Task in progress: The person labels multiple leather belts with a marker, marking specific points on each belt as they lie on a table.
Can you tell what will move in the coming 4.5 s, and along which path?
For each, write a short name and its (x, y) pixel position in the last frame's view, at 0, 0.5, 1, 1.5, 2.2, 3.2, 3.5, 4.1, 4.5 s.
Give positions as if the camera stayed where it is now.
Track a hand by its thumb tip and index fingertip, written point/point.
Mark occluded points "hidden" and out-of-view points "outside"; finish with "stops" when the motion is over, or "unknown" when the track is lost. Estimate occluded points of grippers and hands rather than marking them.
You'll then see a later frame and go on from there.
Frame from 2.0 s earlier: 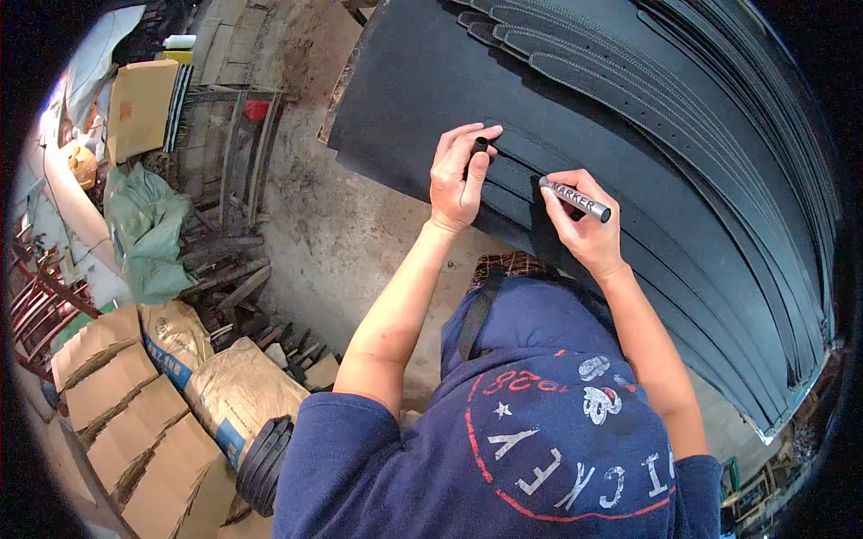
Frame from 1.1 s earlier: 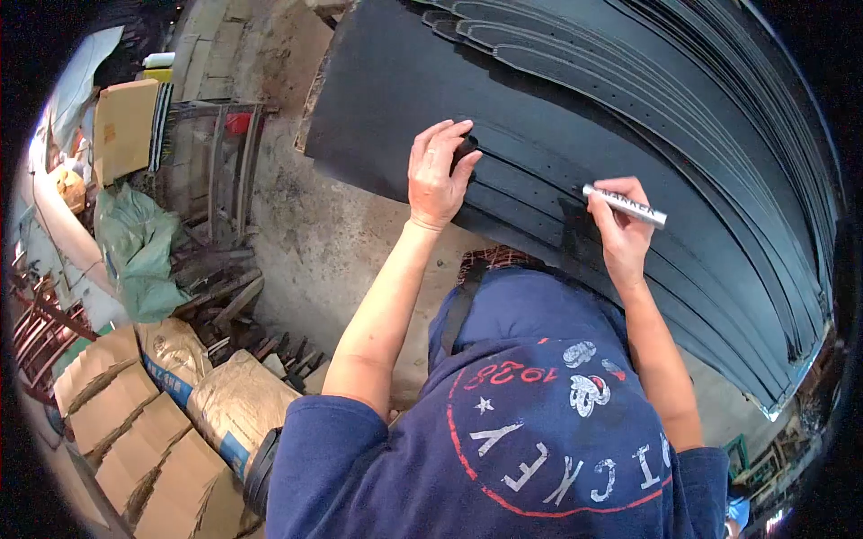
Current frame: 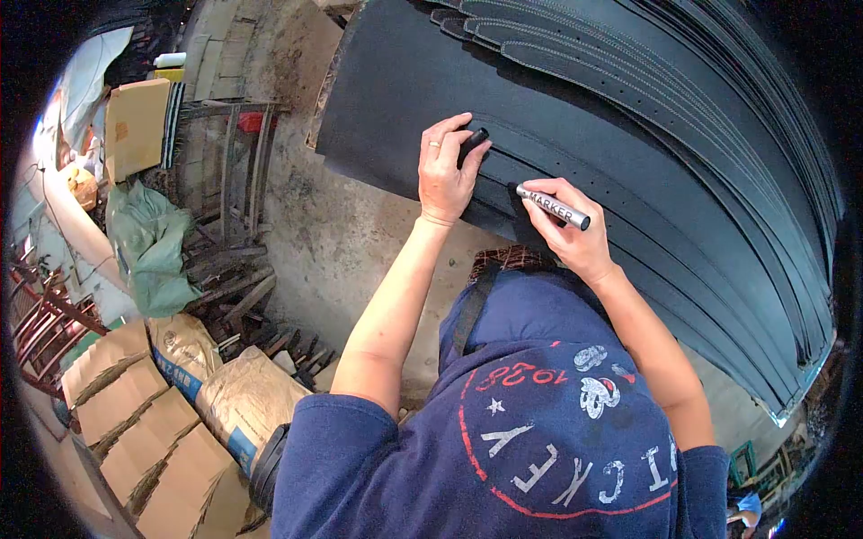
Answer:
silver marker pen: (553, 206) (550, 206) (546, 207) (545, 204) (537, 206) (605, 213) (614, 208) (639, 244) (635, 248)
right hand: (529, 207)/(531, 190) (526, 205)/(529, 190) (523, 204)/(525, 187) (522, 206)/(522, 187) (517, 205)/(516, 187) (580, 201)/(585, 190) (584, 199)/(588, 189) (608, 234)/(614, 234) (606, 237)/(612, 236)

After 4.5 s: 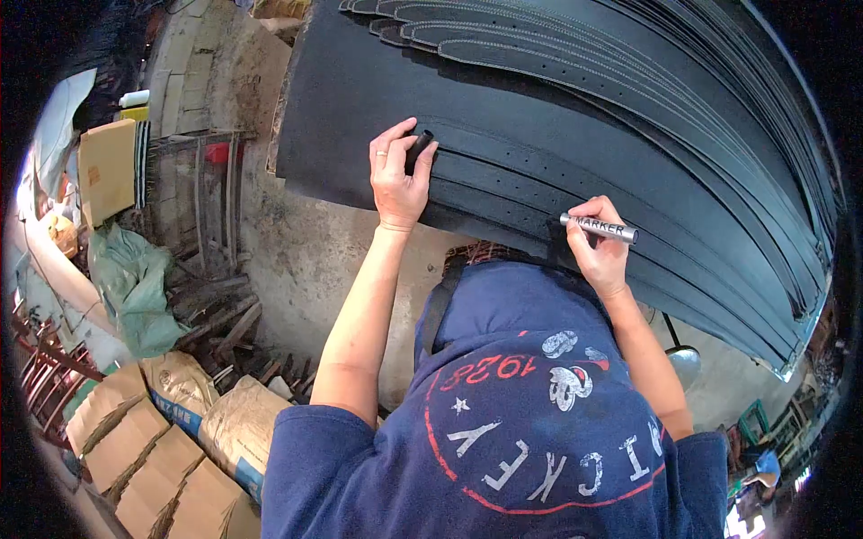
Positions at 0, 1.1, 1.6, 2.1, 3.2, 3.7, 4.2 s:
silver marker pen: (599, 226) (604, 211) (598, 210) (594, 216) (565, 210) (500, 188) (495, 188)
right hand: (567, 220)/(574, 218) (574, 199)/(578, 198) (567, 200)/(573, 197) (565, 205)/(569, 197) (531, 206)/(534, 193) (474, 194)/(474, 179) (469, 196)/(469, 178)

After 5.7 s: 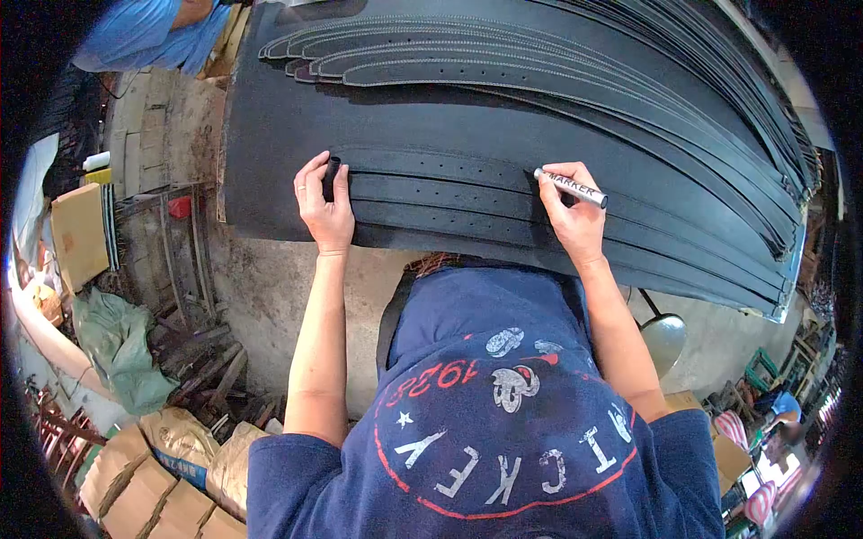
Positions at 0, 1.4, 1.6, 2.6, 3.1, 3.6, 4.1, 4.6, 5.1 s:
silver marker pen: (570, 187) (586, 180) (629, 203) (601, 209) (605, 204) (645, 224) (634, 228) (645, 221) (637, 225)
black marker cap: (332, 171) (297, 168) (306, 171) (284, 177) stops
left hand: (344, 167)/(332, 166) (304, 166)/(315, 160) (314, 163)/(315, 161) (290, 166)/(276, 173) stops
right hand: (540, 177)/(544, 174) (557, 173)/(559, 171) (602, 193)/(605, 187) (574, 208)/(578, 204) (578, 202)/(584, 199) (619, 215)/(624, 213) (610, 221)/(615, 215) (621, 214)/(622, 211) (611, 217)/(617, 216)

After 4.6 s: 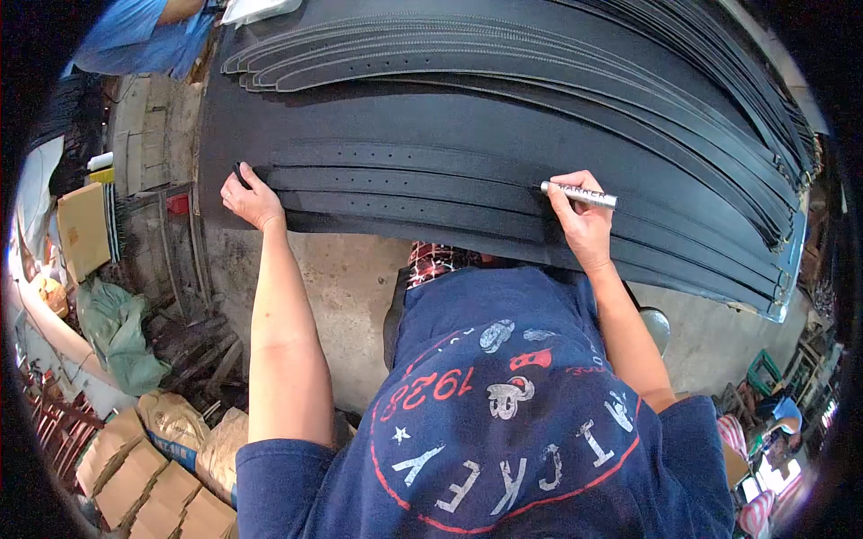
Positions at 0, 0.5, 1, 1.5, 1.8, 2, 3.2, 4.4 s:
silver marker pen: (578, 194) (568, 199) (580, 193) (570, 199) (587, 193) (581, 193) (579, 214) (580, 202)
right hand: (548, 188)/(550, 185) (537, 192)/(543, 190) (552, 185)/(554, 187) (540, 188)/(551, 191) (559, 183)/(559, 188) (552, 186)/(553, 188) (551, 208)/(556, 210) (550, 193)/(555, 193)

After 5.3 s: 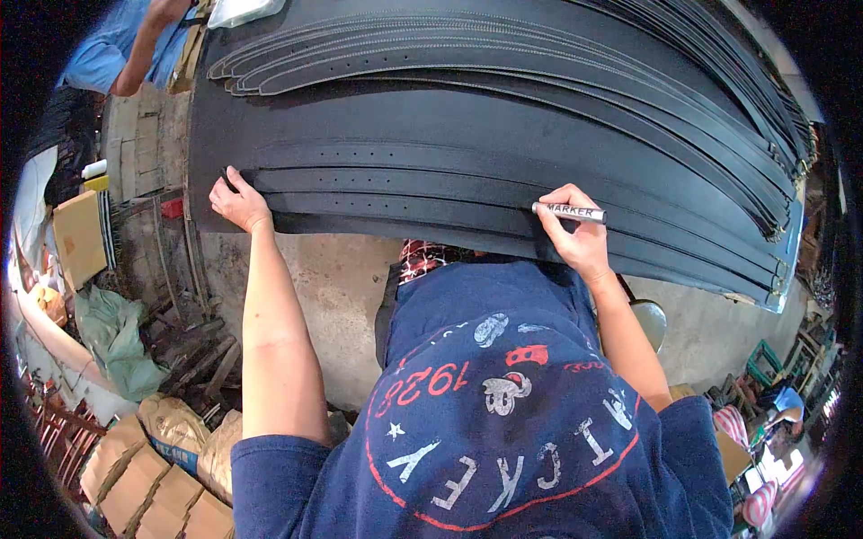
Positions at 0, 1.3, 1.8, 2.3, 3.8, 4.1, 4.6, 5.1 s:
silver marker pen: (568, 212) (580, 203) (582, 195) (569, 209) (584, 201) (600, 195) (590, 201) (601, 195)
right hand: (538, 208)/(546, 205) (548, 195)/(556, 194) (552, 185)/(556, 189) (540, 196)/(549, 194) (553, 191)/(558, 194) (570, 182)/(573, 194) (562, 189)/(565, 196) (571, 182)/(573, 195)

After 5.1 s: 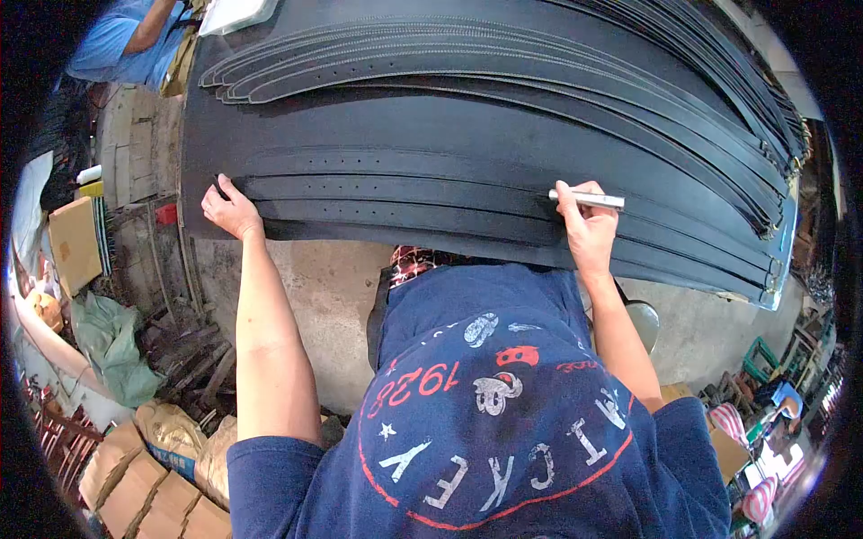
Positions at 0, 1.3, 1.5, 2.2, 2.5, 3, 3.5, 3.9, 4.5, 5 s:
silver marker pen: (587, 198) (591, 181) (589, 183) (592, 177) (589, 178) (591, 173) (622, 190) (607, 187) (640, 189) (640, 198)
black marker cap: (220, 189) (205, 202) (223, 191) (510, 173) stops
left hand: (223, 174)/(214, 183) (197, 193)/(211, 185) (223, 176)/(233, 168) (522, 183)/(512, 170) stops
right hand: (556, 185)/(559, 199) (563, 175)/(565, 175) (561, 176)/(563, 175) (565, 167)/(565, 170) (562, 168)/(562, 171) (565, 165)/(567, 171) (598, 175)/(598, 180) (581, 175)/(583, 180) (621, 175)/(619, 181) (618, 184)/(618, 188)

